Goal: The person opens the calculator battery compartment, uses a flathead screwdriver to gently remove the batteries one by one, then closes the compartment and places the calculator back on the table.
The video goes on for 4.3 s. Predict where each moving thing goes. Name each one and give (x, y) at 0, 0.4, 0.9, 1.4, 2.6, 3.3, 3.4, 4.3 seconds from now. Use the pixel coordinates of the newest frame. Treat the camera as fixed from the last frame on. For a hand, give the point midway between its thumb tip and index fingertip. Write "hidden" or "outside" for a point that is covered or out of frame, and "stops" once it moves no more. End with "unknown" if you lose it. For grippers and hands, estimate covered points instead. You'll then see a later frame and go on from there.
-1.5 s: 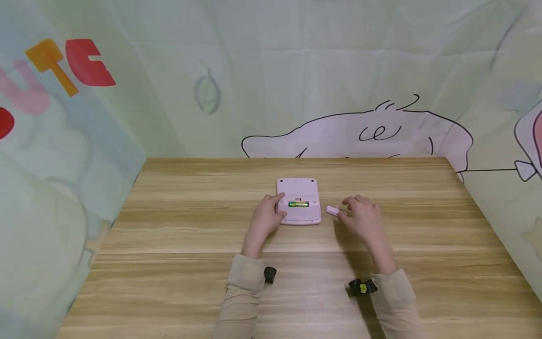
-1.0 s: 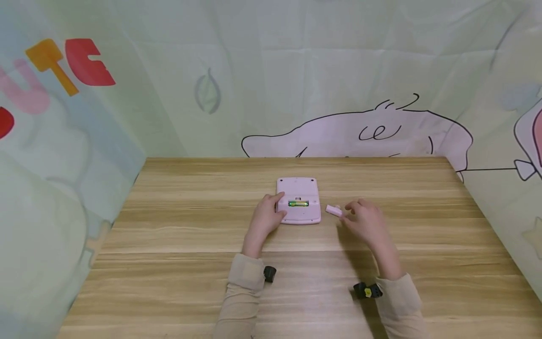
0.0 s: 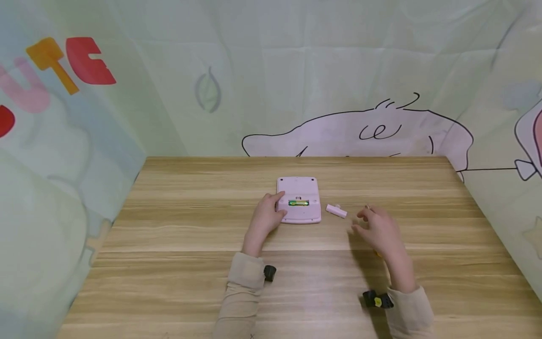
right hand: (344, 221) (350, 223) (357, 225) (362, 228) (362, 237) (361, 237) (361, 237) (366, 231)

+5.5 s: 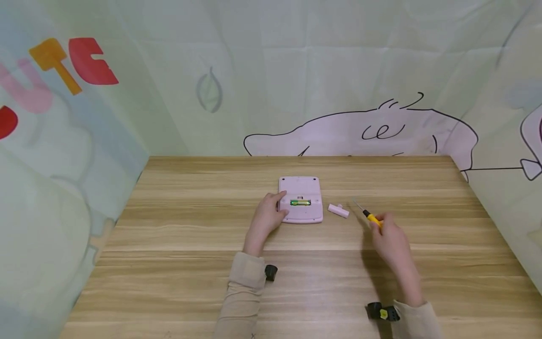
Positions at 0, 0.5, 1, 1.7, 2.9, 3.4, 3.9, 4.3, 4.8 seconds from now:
yellow-handled screwdriver: (375, 220) (369, 221) (362, 222) (353, 223) (343, 221) (339, 221) (338, 220) (336, 219) (334, 217)
right hand: (364, 219) (358, 221) (351, 222) (341, 223) (331, 222) (327, 221) (326, 222) stops

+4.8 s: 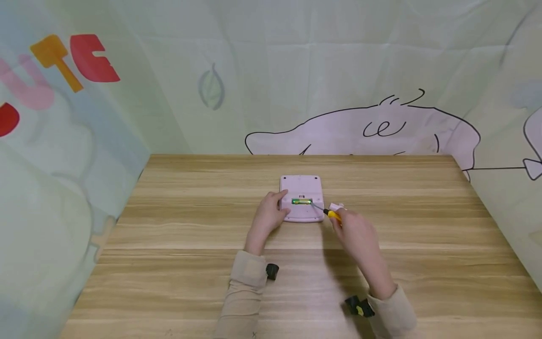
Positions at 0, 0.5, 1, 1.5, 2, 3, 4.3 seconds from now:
yellow-handled screwdriver: (335, 216) (331, 212) (327, 207) (324, 205) (326, 206) (337, 207) (341, 212)

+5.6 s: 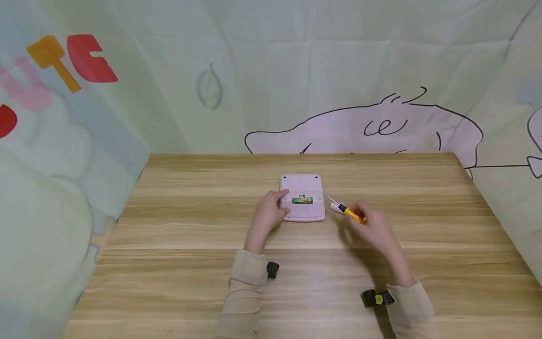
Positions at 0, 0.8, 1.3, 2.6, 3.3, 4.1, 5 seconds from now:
yellow-handled screwdriver: (351, 213) (358, 218) (361, 221) (367, 226) (371, 228) (371, 232) (372, 233)
right hand: (336, 214) (343, 219) (348, 222) (355, 227) (358, 231) (359, 236) (360, 236)

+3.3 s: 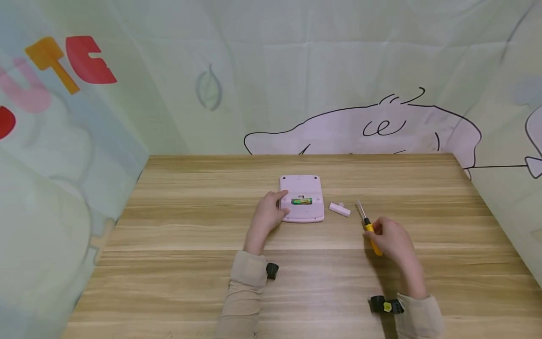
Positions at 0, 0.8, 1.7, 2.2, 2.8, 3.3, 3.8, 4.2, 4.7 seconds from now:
right hand: (358, 231) (358, 236) (359, 237) (358, 234) (359, 227) (360, 221) (357, 219) (352, 216) (345, 212)

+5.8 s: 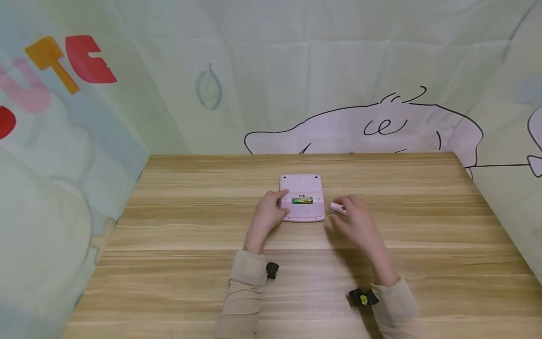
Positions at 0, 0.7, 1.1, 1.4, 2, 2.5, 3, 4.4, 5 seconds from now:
right hand: (321, 208) (309, 204) (303, 202) (299, 201) (294, 200) (293, 201) (293, 201) (293, 200) (298, 199)

